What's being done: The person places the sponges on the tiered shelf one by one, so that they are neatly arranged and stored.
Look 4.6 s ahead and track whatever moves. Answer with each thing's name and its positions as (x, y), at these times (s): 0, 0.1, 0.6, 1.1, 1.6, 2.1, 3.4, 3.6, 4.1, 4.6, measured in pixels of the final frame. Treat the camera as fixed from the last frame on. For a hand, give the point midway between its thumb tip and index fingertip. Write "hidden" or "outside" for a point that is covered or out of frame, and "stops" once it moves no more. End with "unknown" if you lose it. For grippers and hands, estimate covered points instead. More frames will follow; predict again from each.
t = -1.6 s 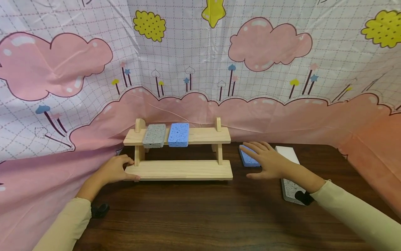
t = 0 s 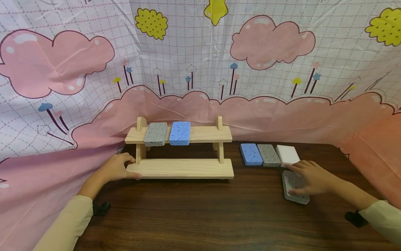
gray speckled sponge: (295, 186) (295, 186) (295, 186) (295, 186) (295, 186) (293, 184) (278, 175) (276, 172) (272, 166) (268, 162)
right hand: (288, 177) (288, 178) (292, 181) (294, 184) (294, 184) (292, 183) (277, 173) (276, 171) (272, 164) (269, 160)

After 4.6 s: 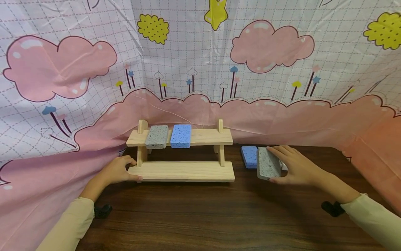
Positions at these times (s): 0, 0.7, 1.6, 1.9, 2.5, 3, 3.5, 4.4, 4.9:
gray speckled sponge: (269, 164) (261, 158) (249, 150) (245, 148) (235, 141) (225, 138) (219, 135) (209, 132) (208, 133)
right hand: (269, 162) (262, 157) (251, 150) (247, 147) (238, 142) (229, 139) (222, 136) (212, 132) (211, 133)

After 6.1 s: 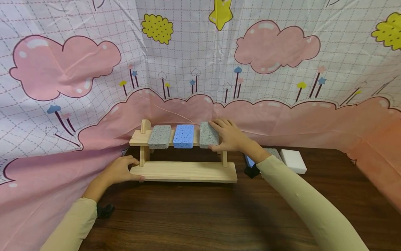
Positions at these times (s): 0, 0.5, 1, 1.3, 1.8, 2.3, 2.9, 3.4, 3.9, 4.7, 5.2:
right hand: (211, 133) (211, 133) (211, 133) (211, 133) (212, 134) (215, 135) (225, 139) (238, 142) (248, 146) (255, 152) (256, 154)

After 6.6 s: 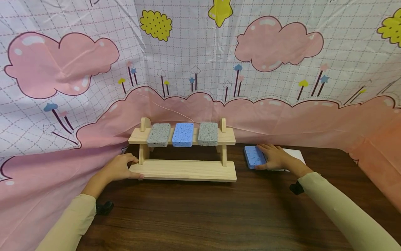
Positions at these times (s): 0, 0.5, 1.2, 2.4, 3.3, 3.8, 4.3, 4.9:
blue speckled sponge: (255, 157) (255, 158) (254, 161) (253, 163) (252, 160) (245, 167) (234, 172) (217, 173)
right hand: (257, 155) (257, 157) (256, 161) (256, 162) (255, 160) (249, 166) (238, 171) (221, 171)

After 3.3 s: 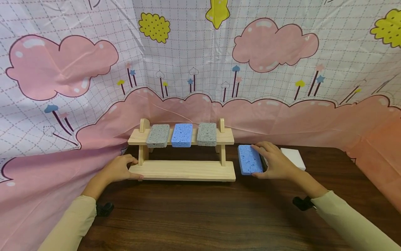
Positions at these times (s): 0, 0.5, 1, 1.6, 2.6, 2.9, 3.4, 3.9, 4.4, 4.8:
blue speckled sponge: (250, 160) (244, 166) (233, 171) (216, 172) (192, 173) (186, 173) (176, 173) (169, 171) (162, 172) (159, 171)
right hand: (253, 159) (248, 165) (237, 170) (220, 171) (196, 172) (191, 171) (181, 171) (174, 170) (167, 170) (165, 170)

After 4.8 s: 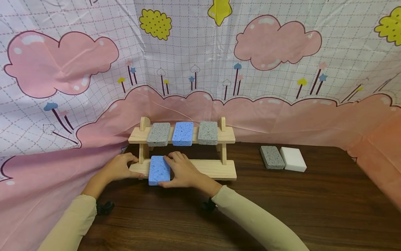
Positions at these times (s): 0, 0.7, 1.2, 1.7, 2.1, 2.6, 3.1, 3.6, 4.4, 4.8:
right hand: (165, 169) (163, 168) (162, 168) (162, 167) (164, 166) (170, 167) (178, 168) (195, 169) (230, 163) (248, 159)

